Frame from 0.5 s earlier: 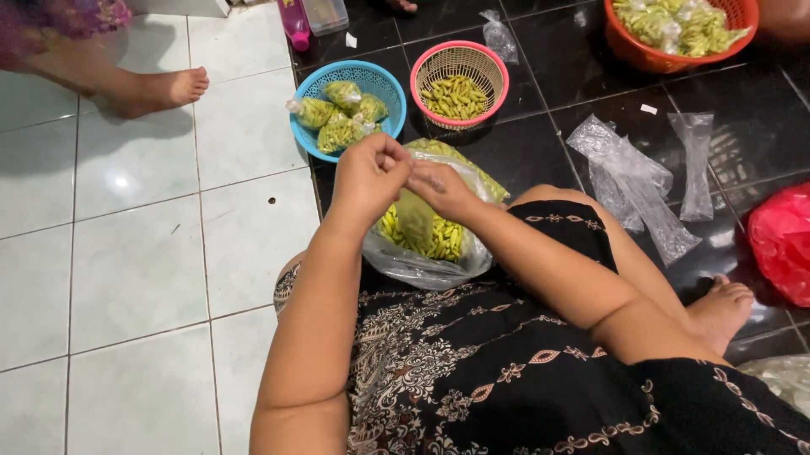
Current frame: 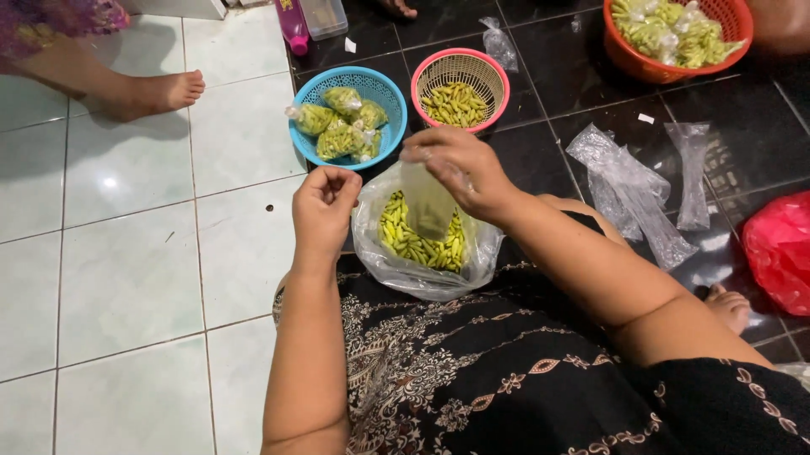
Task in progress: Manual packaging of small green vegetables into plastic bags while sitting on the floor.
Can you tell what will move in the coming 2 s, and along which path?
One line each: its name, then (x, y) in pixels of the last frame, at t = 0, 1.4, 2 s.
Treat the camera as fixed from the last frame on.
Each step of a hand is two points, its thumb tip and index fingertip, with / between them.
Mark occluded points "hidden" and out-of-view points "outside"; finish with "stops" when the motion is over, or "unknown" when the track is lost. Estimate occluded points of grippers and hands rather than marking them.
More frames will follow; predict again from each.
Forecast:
small clear plastic bag of green vegetables: (428, 200) (424, 222) (450, 178)
left hand: (357, 179)/(355, 180) (437, 232)/(431, 220) (475, 157)/(464, 155)
right hand: (430, 163)/(408, 160) (459, 169)/(469, 172) (559, 88)/(548, 86)

